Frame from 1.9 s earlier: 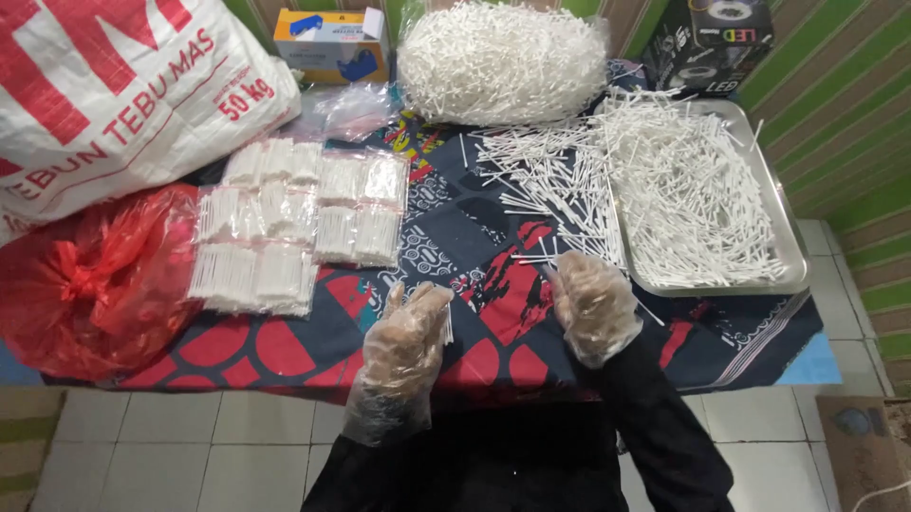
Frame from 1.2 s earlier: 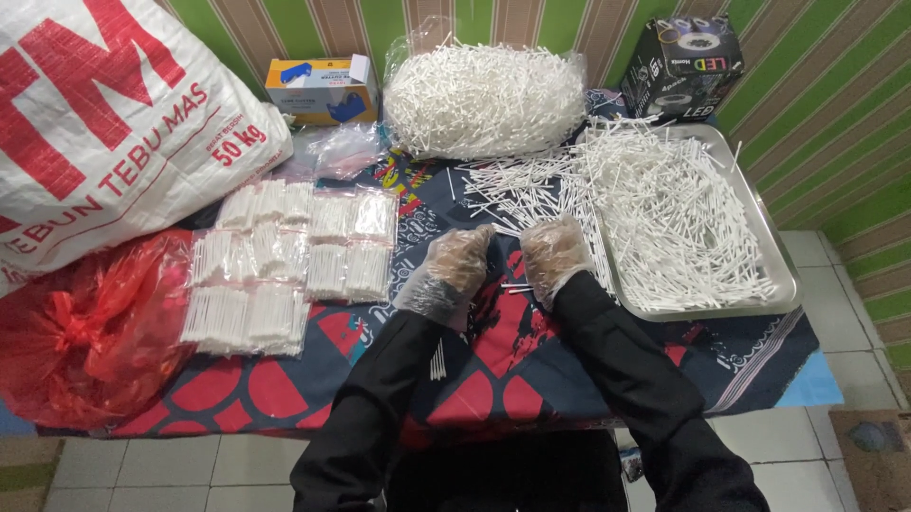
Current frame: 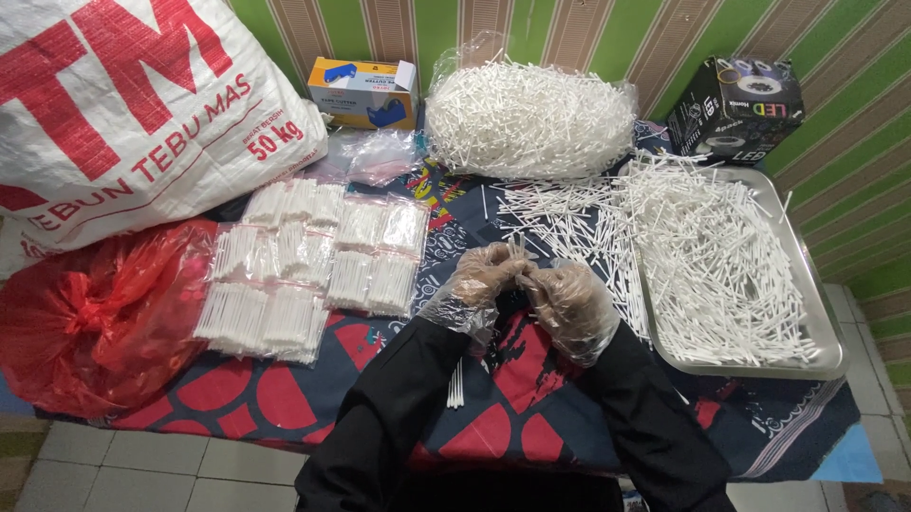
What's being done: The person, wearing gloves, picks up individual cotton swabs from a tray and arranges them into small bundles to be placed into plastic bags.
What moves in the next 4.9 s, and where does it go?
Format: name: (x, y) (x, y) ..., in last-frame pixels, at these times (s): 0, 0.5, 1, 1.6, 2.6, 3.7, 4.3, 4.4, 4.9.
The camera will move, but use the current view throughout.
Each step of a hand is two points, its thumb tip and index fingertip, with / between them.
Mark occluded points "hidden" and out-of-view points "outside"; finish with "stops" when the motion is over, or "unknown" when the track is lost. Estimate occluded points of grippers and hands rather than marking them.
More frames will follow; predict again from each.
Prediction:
row of white cotton swabs: (455, 388) (455, 388) (455, 388) (455, 388) (455, 388) (455, 388) (455, 388) (455, 388) (454, 347)
small bunch of cotton swabs: (517, 256) (536, 272) (537, 264) (526, 254) (529, 260) hidden (497, 310) (474, 321) hidden
left hand: (529, 258)/(530, 253) (564, 288)/(566, 278) (552, 276)/(550, 271) (530, 254)/(525, 246) (544, 270)/(546, 267) (545, 275)/(556, 237) (487, 278)/(497, 249) (466, 305)/(462, 288) (440, 361)/(442, 341)
right hand: (522, 282)/(522, 285) (535, 266)/(534, 260) (558, 249)/(565, 239) (554, 256)/(548, 247) (539, 272)/(526, 248) (537, 283)/(530, 273) (517, 332)/(503, 314) (479, 349)/(471, 338) (463, 378)/(462, 353)

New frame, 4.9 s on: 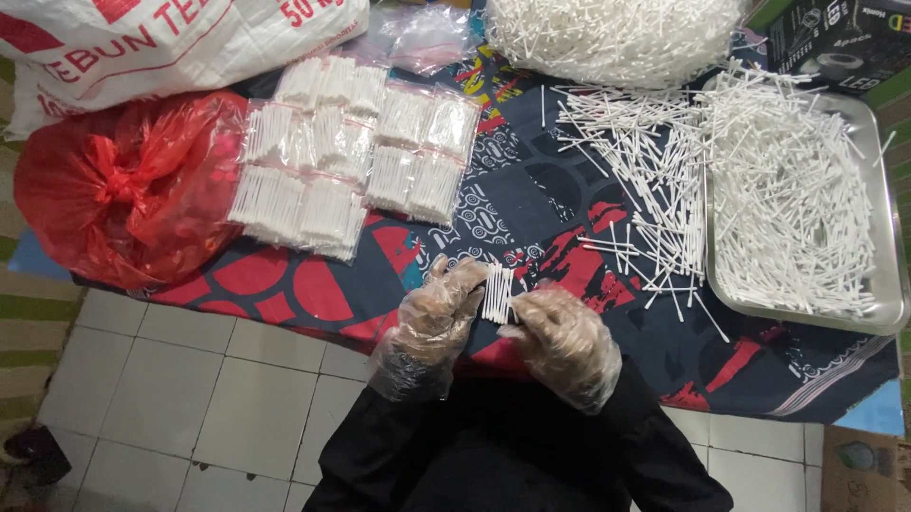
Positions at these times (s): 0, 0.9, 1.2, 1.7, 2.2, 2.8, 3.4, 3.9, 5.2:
row of white cotton swabs: (497, 294) (498, 300) (500, 299) (514, 321) stops
small bunch of cotton swabs: hidden hidden hidden hidden hidden (596, 242) (614, 229) (622, 226) (609, 203)
left hand: (475, 304)/(480, 284) (488, 306)/(489, 297) (486, 306)/(487, 295) (486, 303)/(491, 293) (524, 206)/(554, 224) (569, 232)/(569, 233) (633, 240)/(633, 233) (637, 205)/(631, 212) (629, 213)/(628, 196)
right hand: (508, 332)/(509, 304) (507, 327)/(507, 309) (521, 317)/(521, 306) (566, 314)/(556, 300) (674, 231)/(659, 216) (674, 235)/(657, 255) (645, 239)/(646, 244) (623, 242)/(629, 239) (631, 228)/(636, 223)

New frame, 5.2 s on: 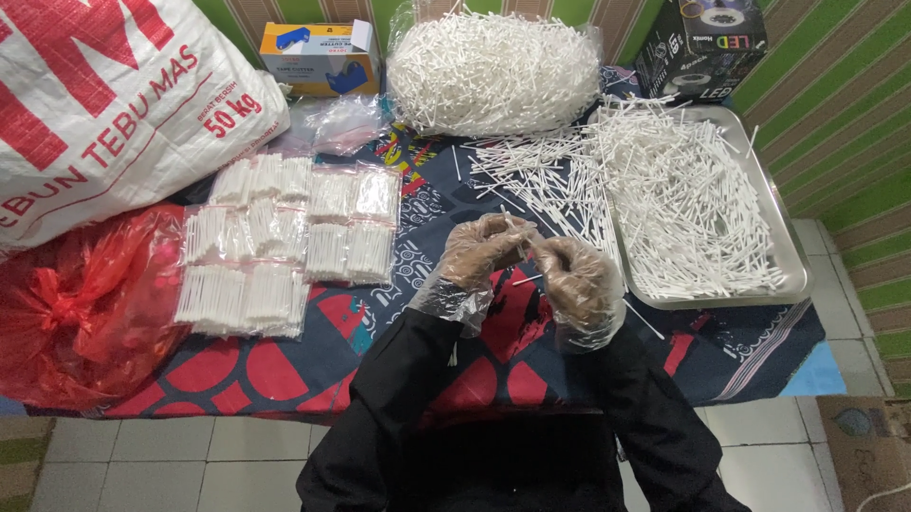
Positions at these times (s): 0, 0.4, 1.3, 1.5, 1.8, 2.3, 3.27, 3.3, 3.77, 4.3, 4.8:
small bunch of cotton swabs: (512, 228) (507, 233) (520, 248) (519, 240) (507, 240) (527, 241) (525, 249) (525, 247) (520, 240) (498, 264) (481, 282)
left hand: (530, 233)/(527, 219) (518, 234)/(519, 225) (534, 238)/(533, 230) (527, 234)/(527, 229) (518, 237)/(521, 234) (534, 244)/(536, 238) (529, 266)/(536, 255) (529, 266)/(535, 256) (534, 248)/(543, 220) (522, 249)/(534, 218) (474, 273)/(500, 248)
right hand: (536, 246)/(539, 240) (544, 254)/(545, 261) (525, 251)/(521, 250) (555, 249)/(551, 254) (572, 251)/(569, 256) (557, 244)/(549, 239) (533, 235)/(526, 220) (532, 236)/(526, 221) (517, 237)/(517, 227) (536, 261)/(524, 226) (506, 238)/(503, 243)

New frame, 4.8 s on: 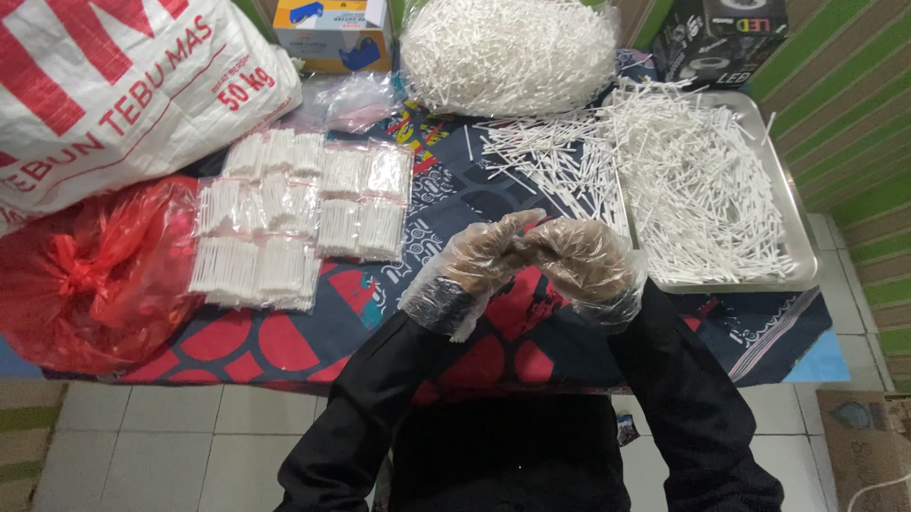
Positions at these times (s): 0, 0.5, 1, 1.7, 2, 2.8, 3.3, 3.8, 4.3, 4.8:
row of white cotton swabs: (460, 339) (460, 339) (458, 316) (458, 312) (453, 311) (449, 313) (450, 319) (479, 381) stops
small bunch of cotton swabs: (488, 274) (472, 289) hidden hidden hidden hidden hidden hidden hidden hidden
left hand: (482, 265)/(509, 240) (434, 290)/(430, 262) (454, 327)/(451, 295) (463, 340)/(453, 300) (467, 347)/(452, 301) (443, 319)/(449, 295) (441, 318)/(444, 300) (438, 315)/(440, 287) (458, 270)/(470, 249) (530, 240)/(553, 228)
right hand: (513, 230)/(510, 235) (489, 300)/(490, 290) (470, 346)/(466, 322) (489, 340)/(482, 311) (475, 349)/(477, 312) (474, 338)/(469, 306) (478, 332)/(473, 313) (533, 289)/(533, 275) (587, 248)/(592, 248) (580, 240)/(585, 241)

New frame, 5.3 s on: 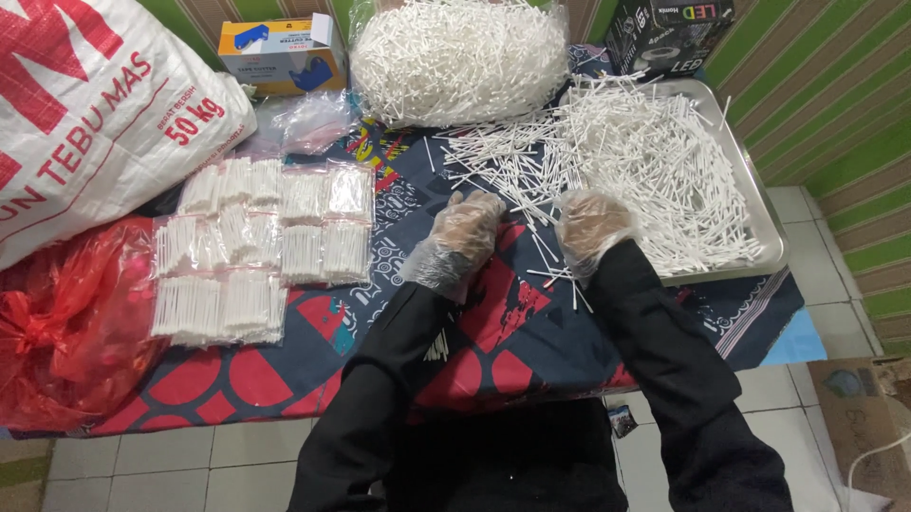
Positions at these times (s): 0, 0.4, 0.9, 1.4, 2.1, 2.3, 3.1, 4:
small bunch of cotton swabs: hidden (520, 224) (499, 220) (487, 219) (497, 231) (500, 227) (484, 224) (444, 199)
left hand: (491, 217)/(501, 213) (530, 209)/(531, 216) (502, 205)/(509, 209) (506, 218)/(504, 207) (513, 234)/(520, 227) (509, 244)/(520, 237) (485, 210)/(482, 202) (453, 197)/(454, 195)
right hand: (550, 222)/(559, 218) (525, 231)/(496, 206) (498, 220)/(502, 213) (495, 243)/(498, 230) (495, 213)/(488, 193) (493, 218)/(496, 222) (495, 232)/(488, 232) (525, 246)/(526, 246)

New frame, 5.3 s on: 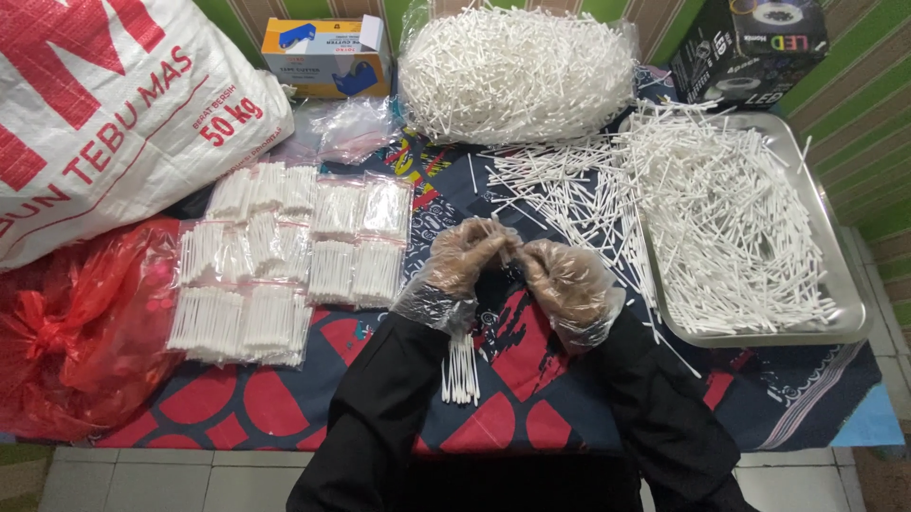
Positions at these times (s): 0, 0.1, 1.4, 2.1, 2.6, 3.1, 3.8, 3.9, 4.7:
small bunch of cotton swabs: (504, 239) (495, 231) (478, 234) (501, 239) (509, 240) (501, 237) (502, 254) (504, 254) (486, 315)
left hand: (514, 235)/(510, 225) (504, 231)/(501, 223) (482, 228)/(479, 219) (499, 238)/(491, 228) (486, 239)/(511, 233) (520, 246)/(518, 215) (492, 248)/(505, 219) (499, 249)/(511, 211) (452, 286)/(447, 257)
right hand: (536, 238)/(535, 246) (540, 231)/(539, 241) (554, 222)/(552, 224) (535, 249)/(525, 236) (521, 239)/(518, 220) (503, 255)/(496, 214) (512, 262)/(501, 247) (505, 247)/(500, 250) (497, 336)/(487, 327)

